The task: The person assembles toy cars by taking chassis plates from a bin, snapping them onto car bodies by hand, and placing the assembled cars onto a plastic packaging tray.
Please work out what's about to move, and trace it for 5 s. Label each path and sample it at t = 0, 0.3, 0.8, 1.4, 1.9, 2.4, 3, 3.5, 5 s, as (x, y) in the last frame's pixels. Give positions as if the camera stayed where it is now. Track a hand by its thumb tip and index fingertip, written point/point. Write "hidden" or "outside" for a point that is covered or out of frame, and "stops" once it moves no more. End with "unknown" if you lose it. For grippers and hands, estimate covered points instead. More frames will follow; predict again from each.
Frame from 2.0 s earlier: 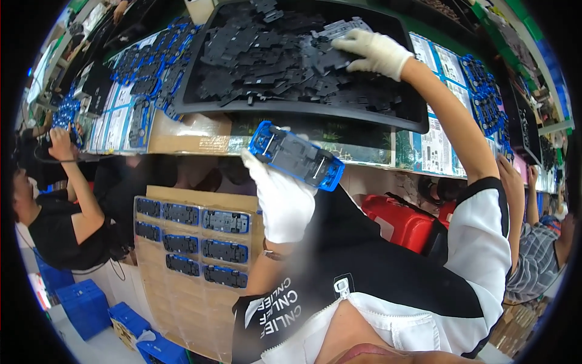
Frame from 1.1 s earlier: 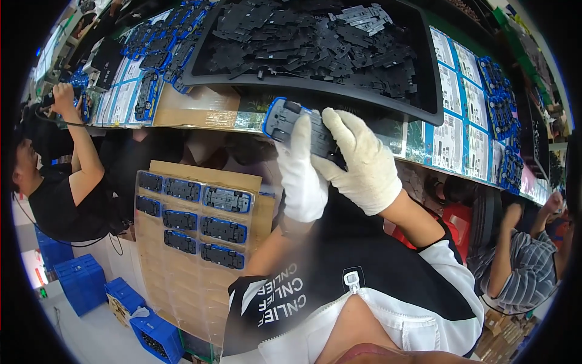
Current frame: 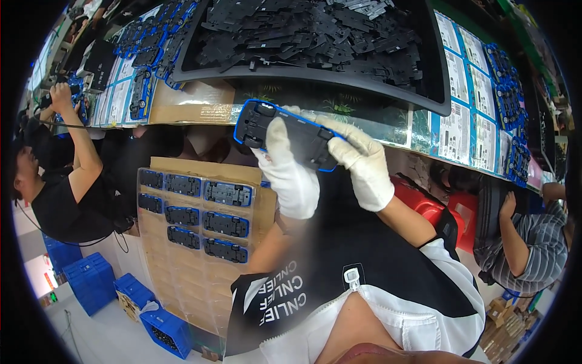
blue toy car body: (289, 135) (285, 138) (300, 139) (301, 134) (295, 125) (324, 139) (289, 135) (278, 141) hidden
black chassis plate: (291, 137) (285, 139) (300, 141) (301, 137) (292, 128) (324, 141) (289, 137) (278, 142) hidden
left hand: (269, 124)/(276, 111) (267, 122)/(270, 111) (286, 124)/(291, 113) (261, 113)/(279, 106) (290, 118)/(298, 104) (324, 130)/(312, 115) (272, 121)/(280, 113) (272, 128)/(266, 118) (199, 83)/(199, 52)
right hand: (330, 143)/(318, 122) (332, 140)/(318, 124) (322, 148)/(323, 120) (319, 155)/(322, 122) (314, 147)/(314, 121) (340, 143)/(335, 125) (318, 147)/(314, 125) (316, 146)/(309, 132) (510, 165)/(526, 170)

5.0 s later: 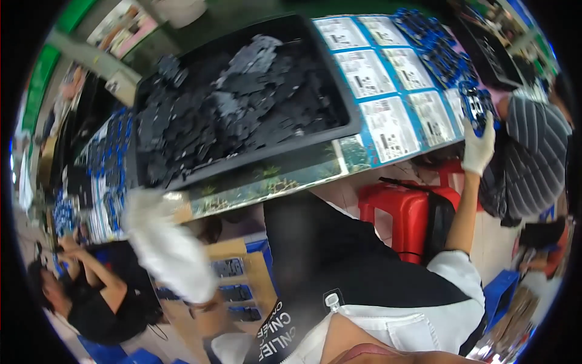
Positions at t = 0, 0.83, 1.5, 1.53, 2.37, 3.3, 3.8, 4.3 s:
blue toy car body: (475, 107) (233, 208) (238, 208) (237, 209) (235, 216) (101, 237) hidden hidden
black chassis plate: hidden (248, 77) (229, 214) (231, 214) (237, 217) (101, 237) hidden hidden
left hand: (147, 222)/(138, 195) (185, 230)/(212, 182) (199, 235)/(219, 187) (198, 236)/(219, 188) (215, 215)/(210, 194) (91, 237)/(93, 238) (89, 220)/(87, 215) (81, 200)/(76, 187)
right hand: (467, 120)/(487, 113) (261, 81)/(260, 62) (252, 233)/(226, 203) (250, 233)/(227, 201) (267, 220)/(260, 185) (325, 195)/(319, 174) (467, 134)/(471, 130) (476, 116)/(491, 118)

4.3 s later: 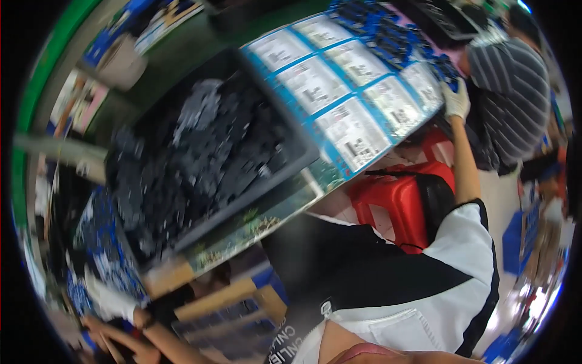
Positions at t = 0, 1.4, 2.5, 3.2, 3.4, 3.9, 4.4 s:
blue toy car body: (446, 73) (220, 270) (206, 286) (212, 288) (217, 282) (217, 277) (214, 285)
left hand: (94, 280)/(86, 269) (217, 267)/(210, 238) (210, 293)/(207, 254) (212, 273)/(209, 251) (202, 273)/(199, 253) (205, 269)/(204, 251) (194, 279)/(198, 254)
right hand: (442, 83)/(457, 78) (278, 264)/(240, 217) (250, 276)/(214, 267) (244, 273)/(218, 263) (251, 258)/(231, 230) (253, 255)/(241, 234) (256, 269)/(237, 243)

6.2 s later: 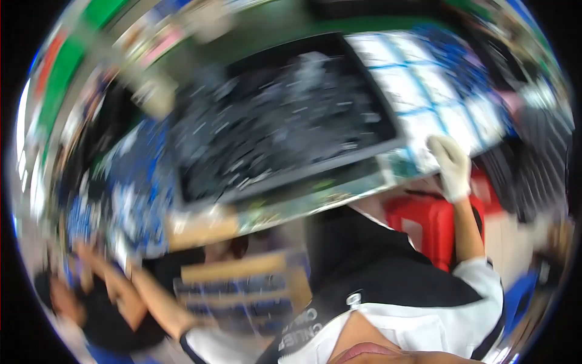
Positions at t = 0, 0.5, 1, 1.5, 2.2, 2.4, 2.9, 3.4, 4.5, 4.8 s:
blue toy car body: hidden (510, 121) (503, 113) (323, 198) (307, 212) (318, 210) (311, 217) (313, 214) (303, 222) (308, 219)
left hand: (132, 225)/(123, 218) (117, 218)/(115, 219) (277, 210)/(267, 182) (284, 212)/(306, 176) (255, 226)/(287, 190) (263, 221)/(300, 186) (257, 231)/(293, 194) (261, 225)/(296, 191) (251, 236)/(287, 199) (255, 234)/(289, 196)
right hand: (439, 151)/(435, 145) (502, 129)/(521, 132) (503, 130)/(516, 121) (366, 191)/(346, 142) (343, 88)/(329, 85) (333, 98)/(315, 82) (312, 66)/(297, 65) (320, 91)/(305, 67) (324, 89)/(311, 78) (315, 88)/(303, 78)

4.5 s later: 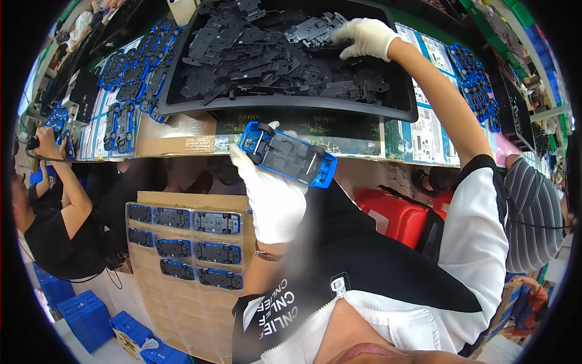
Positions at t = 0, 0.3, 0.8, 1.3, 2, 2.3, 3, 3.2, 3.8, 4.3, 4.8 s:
blue toy car body: (287, 155) (294, 153) (294, 152) (287, 149) (286, 150) (287, 155) (280, 166) (280, 161) (151, 151) (141, 133) (128, 128)
black chassis plate: hidden (328, 45) (328, 50) (294, 149) (287, 152) (287, 158) (280, 169) (280, 163) (151, 150) (141, 132) (127, 127)
left hand: (227, 153)/(276, 128) (233, 150)/(280, 126) (229, 151)/(280, 123) (223, 161)/(266, 119) (270, 138)/(271, 125) (267, 142)/(266, 130) (259, 155)/(265, 138) (268, 155)/(270, 135) (143, 149)/(146, 142) (144, 134)/(134, 137) (139, 132)/(121, 125)
right hand: (343, 48)/(334, 34) (335, 43)/(326, 32) (335, 60)/(329, 41) (309, 174)/(299, 132) (332, 160)/(330, 117) (315, 177)/(313, 135) (317, 175)/(304, 147) (308, 181)/(302, 146) (290, 183)/(281, 164) (300, 178)/(292, 172) (312, 175)/(306, 171)

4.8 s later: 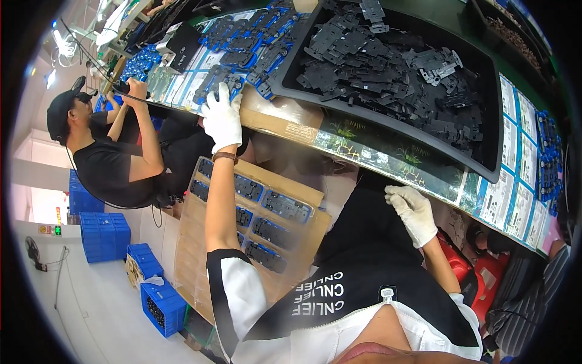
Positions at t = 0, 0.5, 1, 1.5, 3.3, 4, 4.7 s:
blue toy car body: hidden (566, 203) (557, 198) (565, 195) (413, 172) (421, 174) (413, 177)
left hand: (240, 98)/(223, 85) (215, 85)/(208, 73) (231, 101)/(221, 88) (382, 189)/(373, 144) (356, 165)/(397, 141) (406, 153)/(403, 138) (380, 144)/(391, 138)
right hand: (393, 197)/(388, 192) (473, 210)/(476, 200) (550, 201)/(562, 212) unknown

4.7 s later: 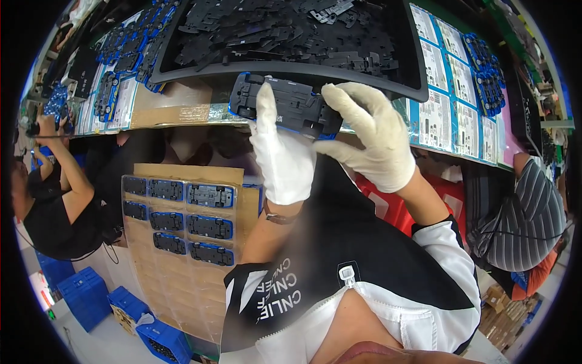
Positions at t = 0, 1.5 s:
blue toy car body: (285, 106) (284, 121)
black chassis plate: (286, 106) (286, 123)
left hand: (259, 92)/(276, 84) (275, 98)/(274, 89)
right hand: (327, 141)/(328, 95) (323, 136)/(314, 108)

